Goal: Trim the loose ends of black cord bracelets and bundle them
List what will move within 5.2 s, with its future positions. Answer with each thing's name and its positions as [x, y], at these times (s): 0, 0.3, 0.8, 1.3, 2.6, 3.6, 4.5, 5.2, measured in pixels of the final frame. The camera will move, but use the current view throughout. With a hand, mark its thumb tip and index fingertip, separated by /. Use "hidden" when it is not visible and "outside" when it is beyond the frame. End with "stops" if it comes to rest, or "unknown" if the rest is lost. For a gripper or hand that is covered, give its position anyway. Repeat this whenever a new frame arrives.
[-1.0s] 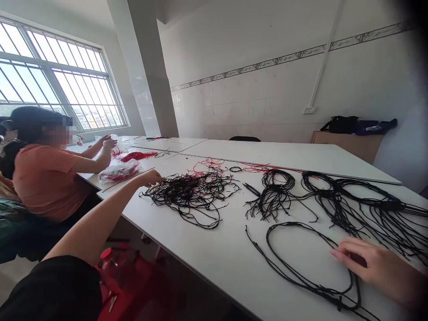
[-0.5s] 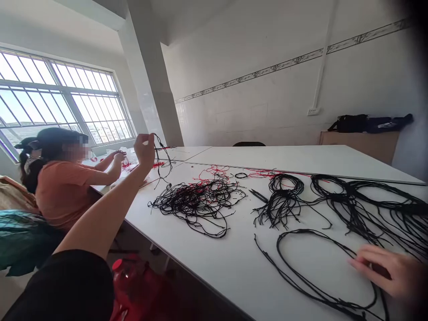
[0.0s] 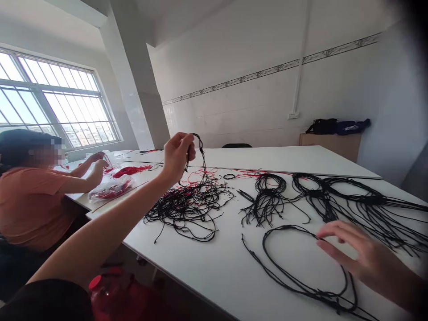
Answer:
black braided cord bracelet: [195, 159] [325, 265] [335, 267] [302, 250] [315, 268] [343, 291] [316, 285] [320, 289]
left hand: [190, 135]/[188, 144] [311, 210]/[301, 220] [319, 266]/[313, 271] [306, 236]/[299, 243] [302, 255]/[291, 260] [317, 262]/[319, 267] [309, 247]/[307, 256] [300, 251]/[309, 256]

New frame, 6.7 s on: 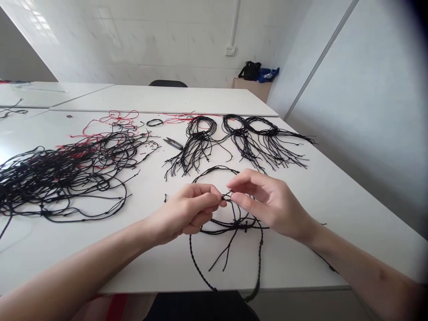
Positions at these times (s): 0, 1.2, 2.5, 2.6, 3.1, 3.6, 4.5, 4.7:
left hand: [222, 196]/[219, 206] [228, 199]/[223, 210] [234, 203]/[226, 217] [235, 206]/[227, 219] [227, 213]/[219, 219] [235, 201]/[225, 214] [230, 195]/[222, 208] [231, 200]/[222, 212]
right hand: [233, 195]/[228, 190] [233, 200]/[235, 207] [244, 192]/[249, 207] [244, 193]/[250, 209] [233, 201]/[240, 215] [238, 196]/[249, 212] [238, 191]/[243, 204] [239, 189]/[244, 204]

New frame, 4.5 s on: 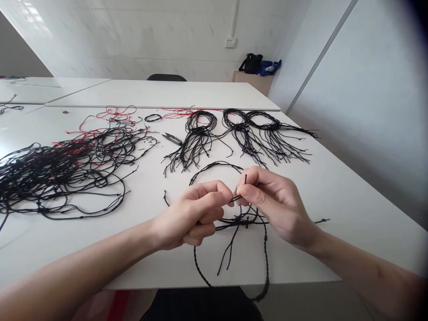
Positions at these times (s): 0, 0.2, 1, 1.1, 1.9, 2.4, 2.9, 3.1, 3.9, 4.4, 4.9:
black braided cord bracelet: [231, 243] [231, 242] [205, 215] [202, 215] [218, 200] [219, 196] [225, 174] [227, 169] [221, 154] [229, 166] [224, 163]
left hand: [231, 191]/[223, 204] [232, 195]/[223, 208] [172, 133]/[178, 145] [167, 130]/[172, 140] [177, 145]/[169, 131] [201, 161]/[210, 178] [192, 152]/[192, 167] [192, 154]/[191, 171] [180, 150]/[171, 165] [207, 184]/[212, 184] [205, 182]/[194, 190]
right hand: [239, 186]/[245, 200] [241, 185]/[245, 200] [213, 209]/[209, 197] [212, 200]/[208, 186] [226, 159]/[221, 160] [242, 142]/[240, 153] [264, 129]/[264, 134] [272, 123]/[274, 132] [271, 124]/[262, 124] [277, 122]/[265, 120] [256, 140]/[254, 121]

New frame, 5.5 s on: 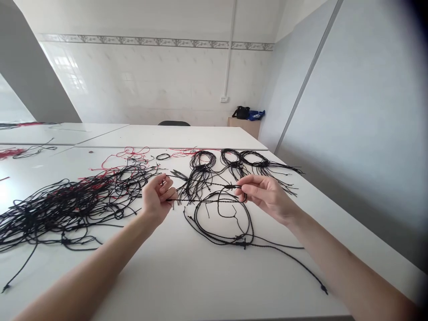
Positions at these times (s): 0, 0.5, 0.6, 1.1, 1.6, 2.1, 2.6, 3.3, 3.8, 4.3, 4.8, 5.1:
black braided cord bracelet: [207, 193] [220, 213] [222, 215] [221, 211] [220, 213] [213, 208] [222, 203] [230, 198] [217, 200] [222, 202] [222, 195] [223, 192]
left hand: [167, 175]/[165, 183] [215, 206]/[216, 209] [220, 214]/[216, 217] [220, 212]/[214, 217] [212, 213]/[213, 220] [206, 207]/[205, 214] [194, 194]/[189, 201] [205, 200]/[203, 205] [202, 192]/[200, 199] [204, 194]/[200, 200] [183, 181]/[181, 184] [182, 180]/[181, 182]
right hand: [241, 187]/[239, 186] [229, 204]/[227, 206] [226, 205]/[224, 207] [222, 210]/[223, 216] [223, 212]/[225, 219] [227, 209]/[226, 205] [253, 177]/[253, 183] [255, 175]/[248, 169] [240, 192]/[242, 200] [250, 180]/[247, 185] [257, 172]/[253, 180] [265, 178]/[254, 172]

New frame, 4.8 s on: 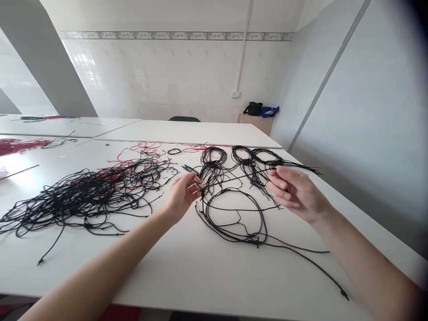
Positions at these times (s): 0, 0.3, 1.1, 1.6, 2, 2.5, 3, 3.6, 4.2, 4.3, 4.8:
black braided cord bracelet: [237, 191] [240, 191] [253, 195] hidden hidden [274, 247] [250, 267] [251, 288] [251, 287] [253, 294] outside
left hand: [197, 174]/[195, 178] [196, 174]/[195, 176] [205, 182]/[199, 164] [291, 253]/[284, 292] [240, 213]/[246, 227] [243, 175]/[237, 181] [214, 228]/[214, 229] [205, 236]/[207, 234] [213, 246]/[212, 239] [211, 252]/[208, 252] [226, 252]/[227, 230]
right hand: [277, 169]/[271, 177] [286, 175]/[273, 169] [300, 168]/[285, 160] unknown

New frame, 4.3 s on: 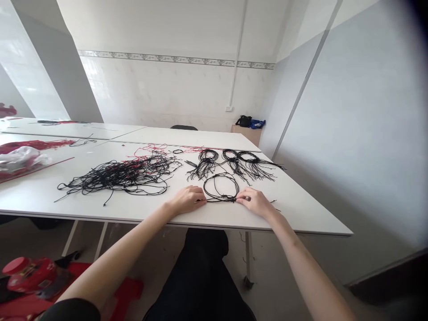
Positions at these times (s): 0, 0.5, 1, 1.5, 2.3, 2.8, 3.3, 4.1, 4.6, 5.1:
black braided cord bracelet: hidden hidden hidden [111, 180] [128, 137] [201, 208] [229, 227] [211, 219] [208, 221] [192, 228]
left hand: [205, 200]/[204, 204] [214, 198]/[215, 191] [185, 184]/[188, 180] [117, 178]/[114, 175] [132, 116]/[131, 119] [208, 193]/[203, 197] [227, 219]/[218, 229] [219, 226]/[210, 235] [212, 221]/[204, 231] [197, 225]/[198, 238]
right hand: [237, 199]/[236, 201] [231, 198]/[228, 193] [237, 192]/[236, 194] [236, 192]/[236, 199] [239, 189]/[238, 194] [205, 216]/[206, 219] [233, 227]/[227, 231] [217, 217]/[216, 221] [209, 206]/[212, 218] [192, 163]/[194, 171]

